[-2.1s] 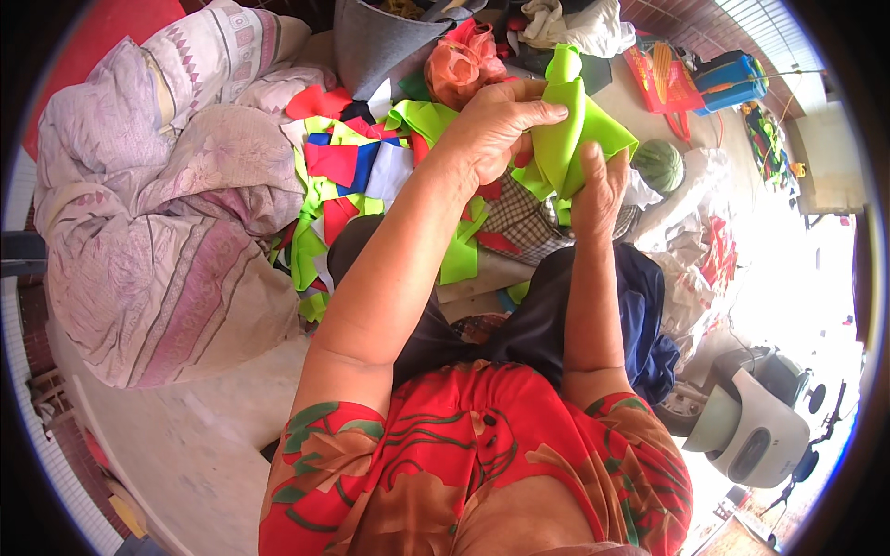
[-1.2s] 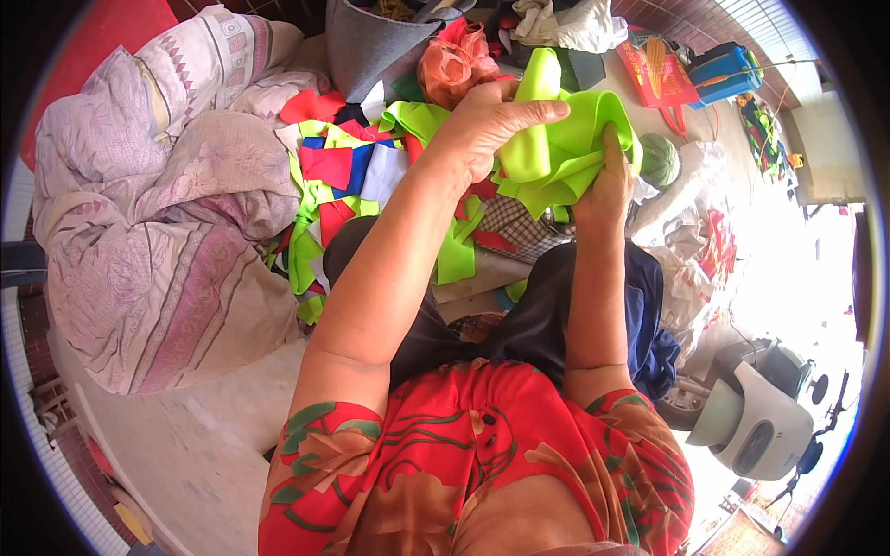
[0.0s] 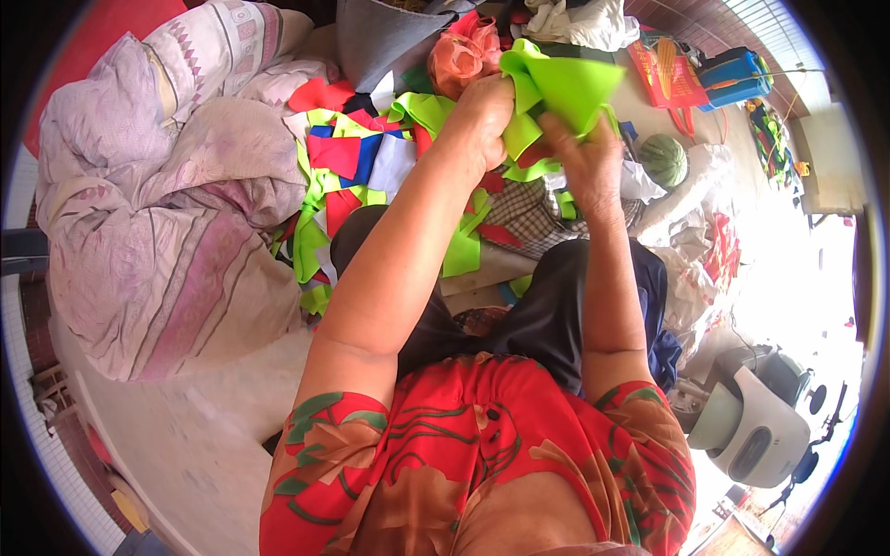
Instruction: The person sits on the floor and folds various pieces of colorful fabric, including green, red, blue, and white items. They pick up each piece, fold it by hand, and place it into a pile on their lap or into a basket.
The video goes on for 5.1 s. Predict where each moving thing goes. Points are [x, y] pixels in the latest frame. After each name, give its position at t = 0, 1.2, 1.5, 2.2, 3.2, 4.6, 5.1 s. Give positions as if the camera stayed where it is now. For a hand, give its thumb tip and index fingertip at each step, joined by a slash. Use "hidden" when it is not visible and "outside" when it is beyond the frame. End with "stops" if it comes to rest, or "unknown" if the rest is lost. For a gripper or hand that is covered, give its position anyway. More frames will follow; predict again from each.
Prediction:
bunch of lime green fabric scraps: [567, 95] [670, 136] [595, 192] hidden hidden hidden hidden
lime green fabric piece: hidden [570, 145] [579, 140] [592, 144] [583, 128] [587, 125] [574, 123]
red fabric piece: hidden [531, 95] [532, 94] [531, 84] [518, 68] [520, 73] [533, 82]
left hand: [525, 72]/[541, 76] [534, 78]/[532, 64] [527, 70]/[533, 63] [505, 50]/[515, 55] [550, 88]/[549, 73] [552, 87]/[565, 84] [561, 89]/[572, 99]
right hand: [545, 119]/[560, 100] [680, 138]/[685, 131] [623, 145]/[596, 133] [631, 148]/[613, 125] [618, 128]/[604, 108] [640, 145]/[619, 130] [572, 145]/[586, 125]

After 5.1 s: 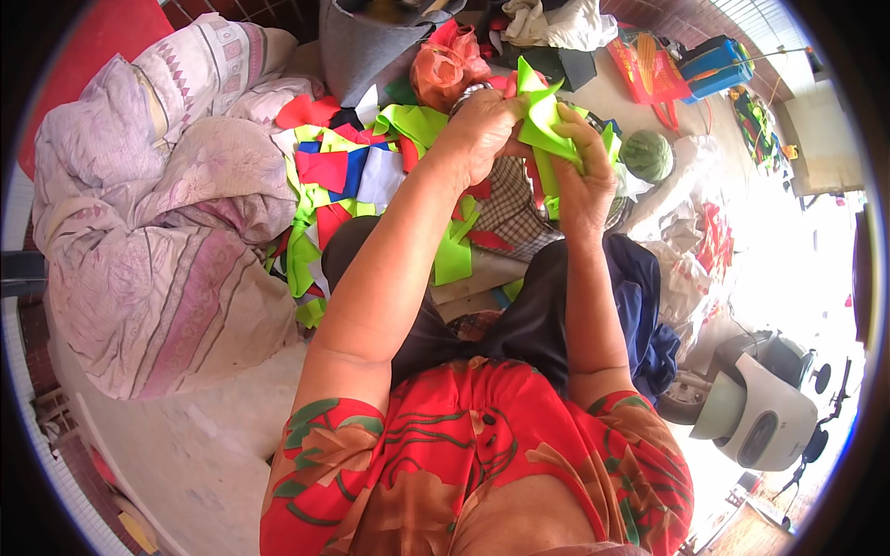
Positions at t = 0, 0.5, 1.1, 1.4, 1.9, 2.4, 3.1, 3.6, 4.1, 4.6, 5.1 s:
lime green fabric piece: [549, 122] [540, 117] [556, 120] [633, 135] hidden hidden hidden hidden hidden hidden hidden
red fabric piece: [509, 86] [502, 89] [512, 103] [531, 104] [548, 104] [537, 98] [591, 114] [564, 170] stops
bundle of white, blue and green fabric: [356, 172] [356, 172] [356, 172] [356, 172] [356, 172] [356, 172] [356, 172] [356, 172] [356, 172] [337, 189] [344, 173]
left hand: [534, 90]/[547, 99] [517, 74]/[530, 73] [525, 77]/[539, 79] [512, 65]/[525, 71] [535, 82]/[546, 103] [513, 66]/[530, 69] [536, 64]/[552, 87] [400, 22]/[415, 28] [319, 175]/[302, 169] [338, 228]/[335, 225] [382, 179]/[347, 140]
right hand: [548, 144]/[561, 124] [612, 151]/[634, 134] [567, 146]/[575, 144] [670, 152]/[689, 147] [542, 142]/[562, 129] [659, 145]/[667, 142] [598, 143]/[616, 112] [578, 267]/[594, 234] [568, 280]/[586, 251] [572, 282]/[589, 252] [577, 283]/[594, 255]

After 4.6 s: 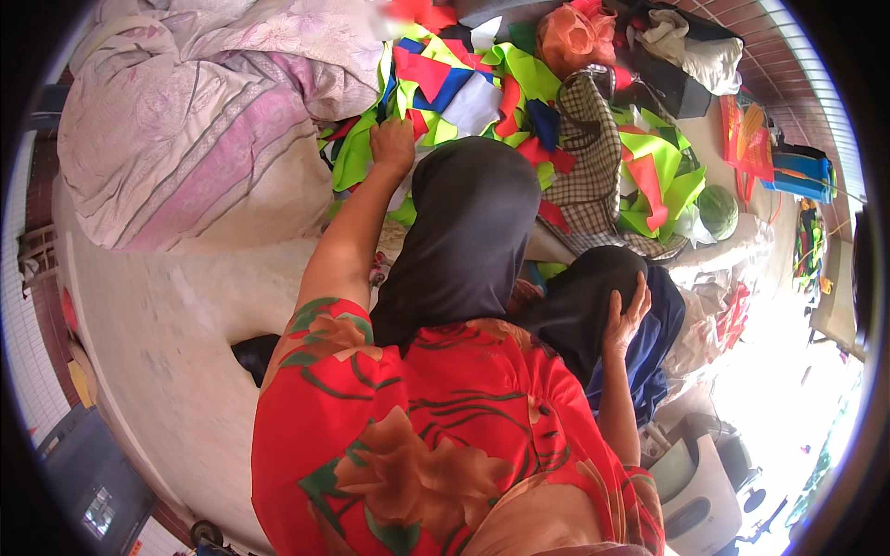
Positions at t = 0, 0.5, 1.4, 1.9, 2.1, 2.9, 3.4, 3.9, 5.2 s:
bundle of white, blue and green fabric: [445, 95] [458, 83] [535, 18] outside [759, 84] [694, 169] [697, 164] [691, 168] [684, 180]
left hand: [408, 138]/[406, 133] [475, 109]/[454, 57] [418, 13]/[415, 1] outside outside [681, 145]/[680, 124] [701, 144]/[690, 129] [691, 160]/[696, 132] [704, 141]/[690, 113]
right hand: [615, 293]/[642, 274] [619, 297]/[645, 280] [614, 292]/[641, 276] [609, 289]/[639, 273] [606, 287]/[636, 271] [721, 196]/[712, 191] [632, 163]/[690, 143] [702, 178]/[696, 153] [707, 182]/[691, 146]

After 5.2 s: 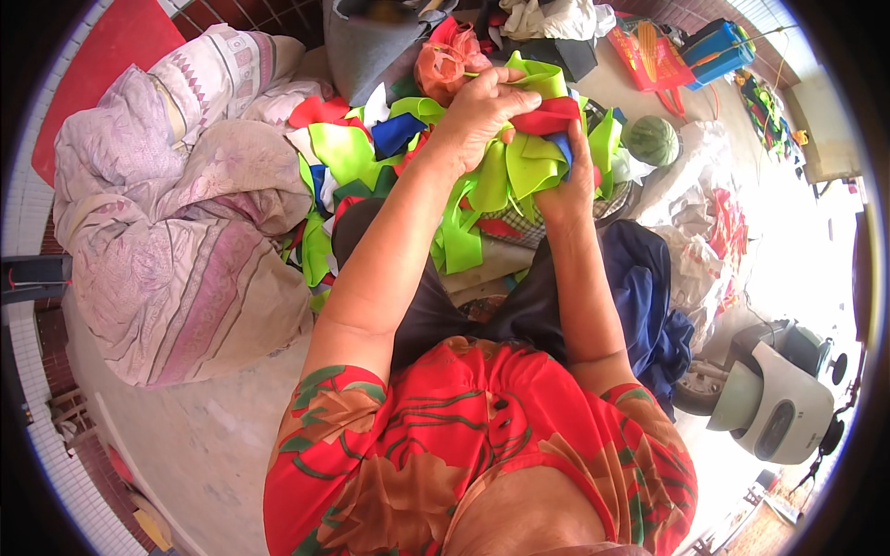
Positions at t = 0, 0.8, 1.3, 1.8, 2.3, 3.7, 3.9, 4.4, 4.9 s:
bundle of white, blue and green fabric: [535, 139] [527, 137] [549, 123] [547, 133] [628, 113] hidden hidden hidden hidden
bunch of lime green fabric strips: hidden hidden hidden hidden [477, 97] [547, 136] [554, 130] [543, 155] [548, 165]
left hand: [537, 95]/[526, 79] [553, 111]/[530, 123] [528, 106]/[540, 102] [523, 128]/[536, 119] [454, 69]/[462, 50] [535, 113]/[536, 105] [527, 93]/[529, 89] [541, 99]/[546, 99] [467, 30]/[511, 56]
right hand: [578, 123]/[550, 104] [568, 128]/[557, 115] [596, 123]/[578, 114] [557, 120]/[558, 111] [671, 105]/[672, 106] [576, 128]/[571, 125] [595, 129]/[589, 126] [527, 139]/[539, 101] [569, 145]/[580, 111]

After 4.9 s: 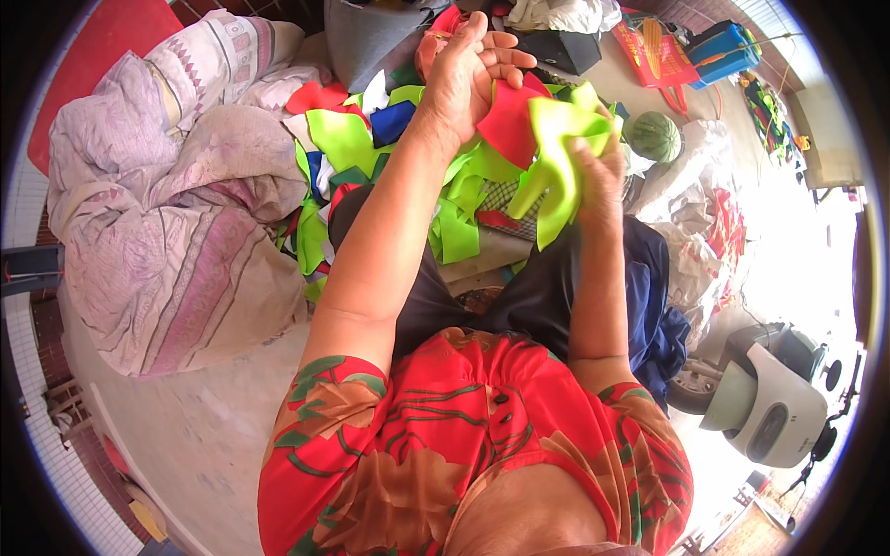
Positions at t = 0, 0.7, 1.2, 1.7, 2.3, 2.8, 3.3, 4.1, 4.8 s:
bunch of lime green fabric strips: [559, 153] [578, 137] [664, 90] [640, 102] [551, 123] [541, 107] stops
bunch of dark green and lime fabric: hidden hidden hidden hidden hidden [438, 140] [400, 143] [389, 166] [496, 82]
left hand: [474, 14]/[518, 43] [439, 10]/[481, 25] [437, 14]/[467, 28] [514, 51]/[513, 53] [431, 17]/[427, 18] [379, 26]/[377, 25] [566, 131]/[554, 134] [563, 127]/[550, 127] [520, 81]/[508, 60]
right hand: [575, 136]/[587, 102] [644, 111]/[616, 88] [722, 60]/[697, 38] [705, 69]/[679, 48] [552, 109]/[565, 90] [461, 173]/[475, 137] [458, 154]/[453, 148] [447, 197]/[442, 188] [585, 100]/[563, 83]

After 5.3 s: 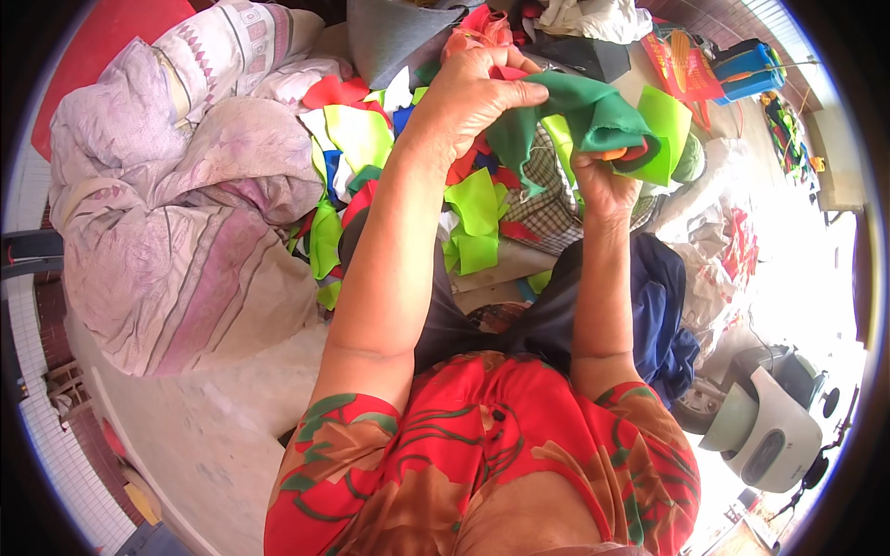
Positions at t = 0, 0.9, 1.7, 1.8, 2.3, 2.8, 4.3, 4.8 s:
bunch of dark green and lime fabric: [595, 122] [559, 124] [658, 93] [700, 80] [617, 141] [593, 127] stops
bunch of red, blue and lime fabric: hidden [472, 153] [472, 153] [472, 153] [472, 153] [472, 153] [435, 168] [534, 133]
left hand: [547, 96]/[545, 80] [422, 2]/outside [453, 7]/[476, 11] [446, 7]/[469, 12] [448, 6]/[468, 10] [567, 78]/[571, 92] [600, 223]/[592, 212] [575, 207]/[569, 200]
right hand: [643, 126]/[630, 116] [646, 158]/[633, 147] [686, 99]/[673, 89] [727, 91]/[711, 77] [614, 181]/[620, 163] [499, 187]/[505, 172] [463, 195]/[460, 174] [563, 171]/[561, 140]

